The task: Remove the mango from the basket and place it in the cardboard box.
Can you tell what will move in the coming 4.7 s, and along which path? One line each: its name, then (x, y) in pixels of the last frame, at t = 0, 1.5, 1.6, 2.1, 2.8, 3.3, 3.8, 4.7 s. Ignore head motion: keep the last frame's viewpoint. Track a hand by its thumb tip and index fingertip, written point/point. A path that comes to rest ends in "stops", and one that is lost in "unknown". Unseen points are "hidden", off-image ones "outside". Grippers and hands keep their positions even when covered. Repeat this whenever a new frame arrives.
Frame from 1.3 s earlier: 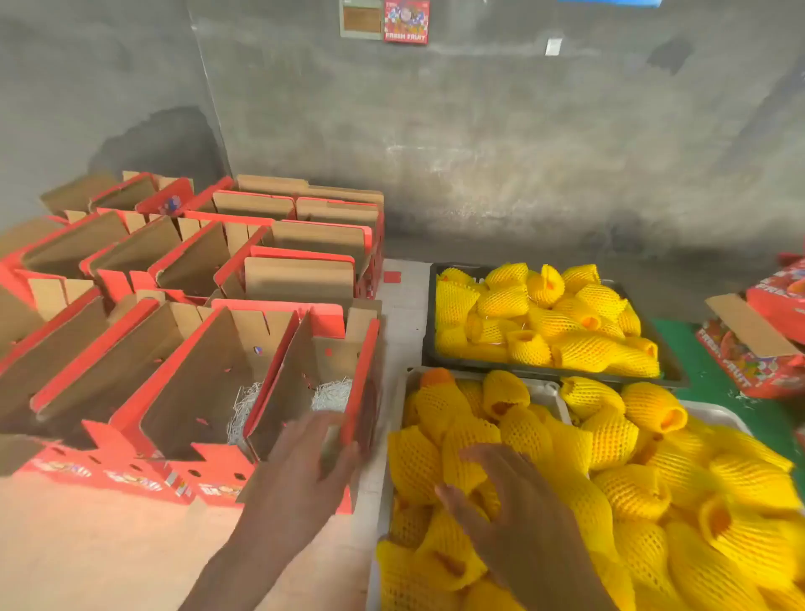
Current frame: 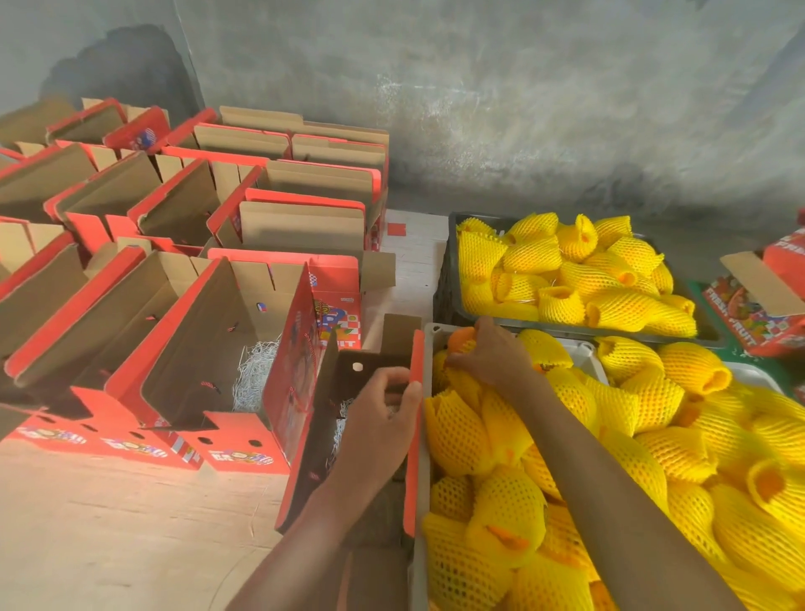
red cardboard fruit box: (356, 447) (368, 459) stops
orange fruit: (462, 340) (454, 324) (463, 322) (449, 331) (458, 335) (513, 322) (472, 326) (406, 371)
yellow foam net sleeve: (465, 378) (395, 360) (405, 354) (420, 383) (395, 370) (439, 356) (422, 370) (403, 374)
left hand: (418, 381)/(415, 369) (333, 328)/(381, 332) (333, 343)/(385, 333) (408, 375)/(409, 349) (354, 365)/(345, 364) (417, 386)/(429, 376) (414, 357)/(419, 377) (401, 365)/(408, 378)
right hand: (445, 355)/(477, 326) (473, 321)/(423, 319) (467, 326)/(436, 314) (461, 333)/(447, 316) (456, 323)/(442, 317) (496, 317)/(537, 303) (450, 328)/(490, 291) (431, 341)/(441, 316)

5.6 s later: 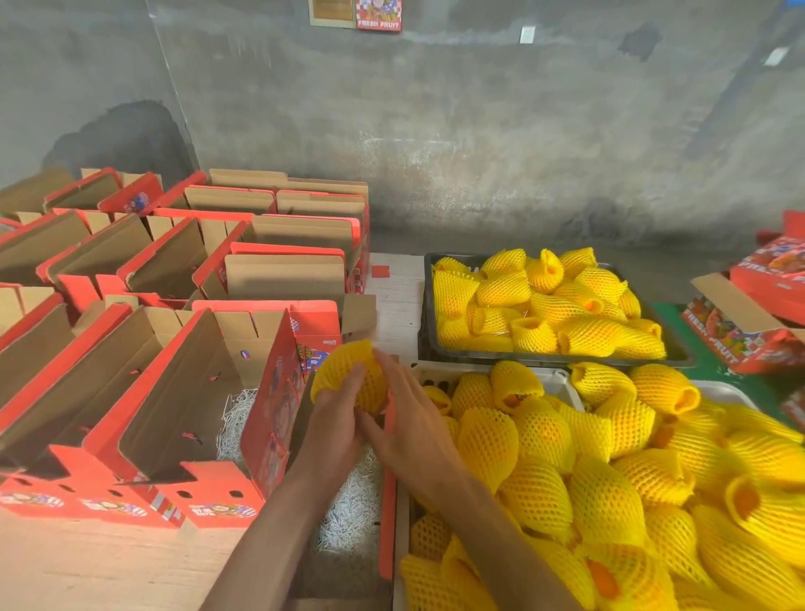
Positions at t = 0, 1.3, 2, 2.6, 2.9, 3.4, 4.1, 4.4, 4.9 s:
orange fruit: (351, 377) (358, 384) (346, 450) (341, 479) stops
yellow foam net sleeve: (350, 377) (358, 383) (348, 444) (341, 479) stops
mango in yellow foam net: (415, 474) (415, 474) (431, 472) (367, 394) (354, 444) (368, 459) stops
mango in yellow foam net: (487, 446) (487, 446) (487, 446) (487, 446) (487, 446) (430, 470) (343, 467) (342, 522) (344, 537)
left hand: (363, 364)/(384, 370) (374, 396)/(348, 364) (353, 466)/(349, 430) (351, 369)/(370, 363) (363, 418)/(355, 426) (376, 451)/(375, 448) (344, 442)/(345, 448) (362, 547)/(325, 506) (358, 482)/(361, 491)
right hand: (347, 406)/(371, 344) (381, 409)/(390, 365) (405, 504)/(414, 433) (350, 389)/(376, 336) (392, 453)/(404, 421) (406, 487)/(402, 414) (414, 405)/(415, 379) (410, 417)/(431, 388) (411, 410)/(438, 377)

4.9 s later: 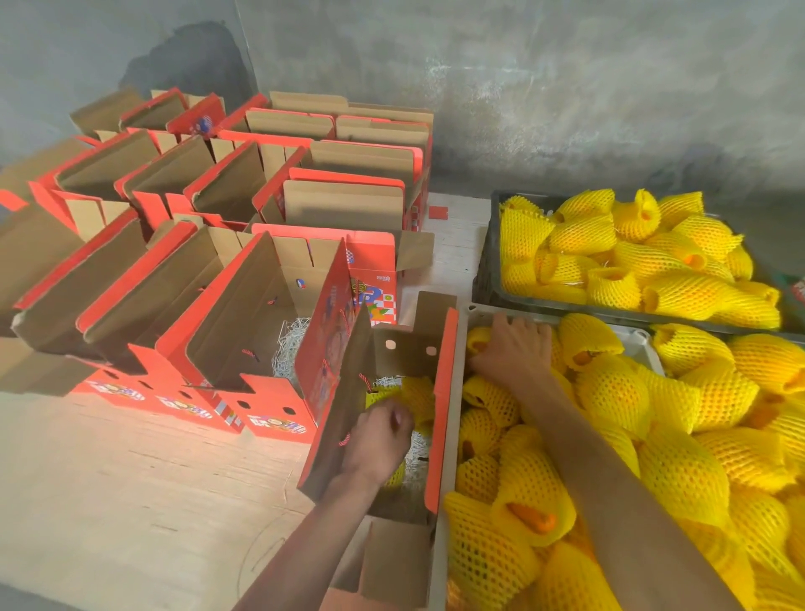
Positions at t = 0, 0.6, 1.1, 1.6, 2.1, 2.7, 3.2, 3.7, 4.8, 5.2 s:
mango in yellow foam net: (483, 343) (424, 336) (412, 436) (412, 446) (412, 446) (412, 446) (412, 446) (412, 446) hidden hidden
mango in yellow foam net: (491, 398) (491, 398) (482, 379) (491, 337) (416, 333) (381, 471) (381, 473) (382, 475) hidden hidden
mango in yellow foam net: (478, 433) (478, 433) (478, 433) (478, 433) (478, 433) (478, 433) (479, 420) (449, 324) (403, 475) (391, 451)
mango in yellow foam net: (589, 341) (589, 341) (589, 341) (589, 341) (589, 341) (589, 341) (589, 341) (589, 341) (595, 336) (574, 326)
left hand: (405, 416)/(407, 425) (395, 320)/(430, 322) (428, 450)/(422, 418) (402, 359)/(410, 360) (405, 312)/(429, 329) (392, 495)/(381, 467) (377, 492)/(382, 468) (401, 303)/(425, 327) (415, 459)/(408, 458) (430, 465)/(419, 441)
right hand: (464, 354)/(496, 323) (422, 339)/(430, 311) (451, 395)/(473, 362) (466, 339)/(484, 304) (445, 321)/(446, 300) (451, 409)/(468, 401) (453, 434)/(452, 388) (442, 322)/(451, 283) (563, 345)/(579, 326) (550, 322)/(591, 312)

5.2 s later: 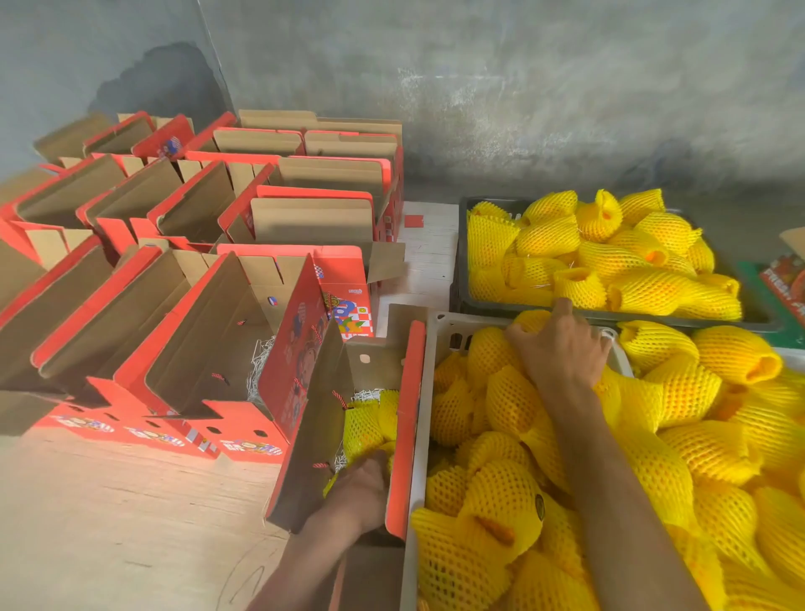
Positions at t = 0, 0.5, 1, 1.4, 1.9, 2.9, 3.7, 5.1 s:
mango in yellow foam net: (538, 330) (397, 357) (368, 373) (384, 380) hidden hidden hidden hidden
mango in yellow foam net: hidden hidden (454, 357) (457, 355) (404, 331) (382, 393) (384, 392) hidden
mango in yellow foam net: hidden hidden hidden hidden hidden (455, 376) (452, 390) (353, 389)
left hand: (405, 480)/(396, 456) (386, 327)/(393, 328) (360, 355)/(386, 358) (398, 389)/(381, 356) (372, 323)/(398, 335) (385, 375)/(395, 377) (364, 379)/(376, 377) (353, 362)/(328, 366)
right hand: (517, 327)/(556, 315) (421, 308)/(400, 313) (445, 376)/(474, 338) (436, 360)/(475, 330) (407, 338)/(415, 310) (445, 424)/(441, 392) (421, 430)/(434, 378) (465, 392)/(491, 359)

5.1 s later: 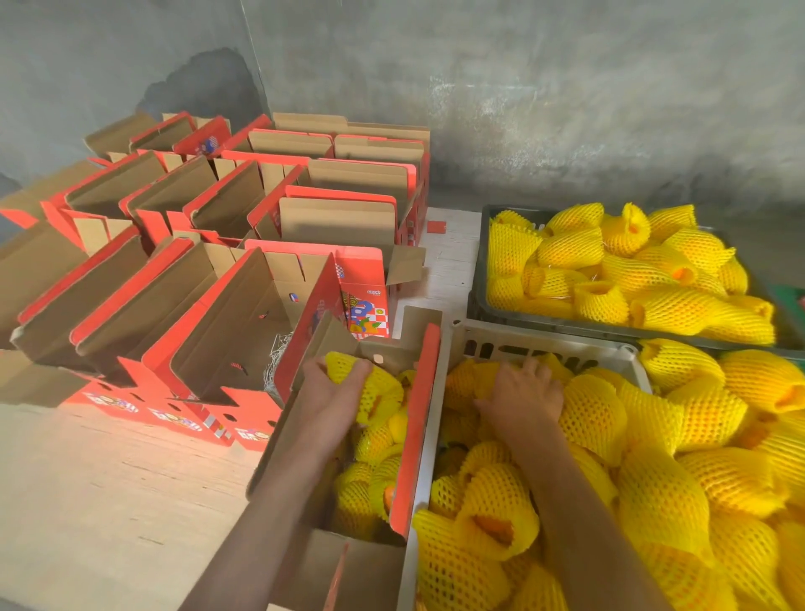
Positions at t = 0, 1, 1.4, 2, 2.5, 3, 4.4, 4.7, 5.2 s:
mango in yellow foam net: (513, 401) (431, 336) (388, 400) (384, 400) (380, 399) hidden hidden hidden hidden
mango in yellow foam net: (591, 418) (591, 418) (582, 403) (420, 358) (355, 474) (354, 494) stops
mango in yellow foam net: (485, 461) (485, 461) (485, 461) (485, 461) (482, 457) (458, 360) hidden hidden (375, 372)
mango in yellow foam net: (497, 510) (497, 510) (497, 510) (497, 510) (497, 510) (497, 510) (456, 335) (377, 351) (374, 406)
left hand: (367, 360)/(342, 363) (427, 343)/(425, 322) (413, 416)/(381, 389) (423, 346)/(429, 338) (369, 482)/(361, 452) (395, 367)/(395, 363) (439, 360)/(425, 321) (395, 366)/(360, 356) (347, 383)/(380, 392)
right hand: (476, 399)/(505, 368) (440, 301)/(445, 272) (544, 402)/(556, 382) (427, 313)/(420, 286) (452, 468)/(461, 438) (443, 352)/(460, 314) (453, 333)/(445, 331) (461, 382)/(463, 373) (441, 444)/(464, 406)

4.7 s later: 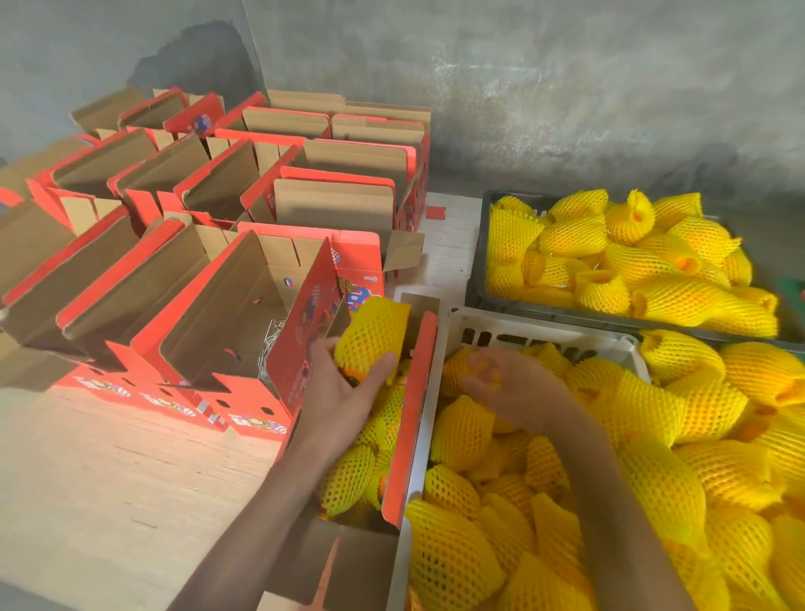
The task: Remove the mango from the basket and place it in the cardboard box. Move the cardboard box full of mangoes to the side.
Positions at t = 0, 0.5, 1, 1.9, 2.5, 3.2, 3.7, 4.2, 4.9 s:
red cardboard fruit box: (361, 428) (361, 428) (361, 428) (361, 428) (353, 437) (342, 454) outside outside outside
mango in yellow foam net: (347, 479) (347, 479) (347, 479) (347, 479) (347, 479) (347, 479) outside outside outside
mango in yellow foam net: hidden (371, 359) (371, 359) (371, 359) (371, 359) (371, 359) (302, 496) outside outside
mango in yellow foam net: (372, 339) (369, 394) (366, 401) (361, 411) (359, 416) (359, 416) (264, 608) outside outside
mango in yellow foam net: (462, 432) (460, 435) (456, 432) (379, 381) (379, 496) (375, 499) outside outside outside
left hand: (391, 354)/(355, 343) (342, 370)/(376, 380) (380, 389)/(359, 378) (363, 356)/(390, 368) (387, 490)/(385, 460) (296, 435)/(300, 422) outside/(180, 597) outside outside
right hand: (458, 371)/(461, 362) (436, 433)/(461, 395) (433, 455)/(458, 389) (364, 413)/(392, 319) (399, 364)/(392, 372) (403, 410)/(407, 416) (308, 610)/outside outside outside

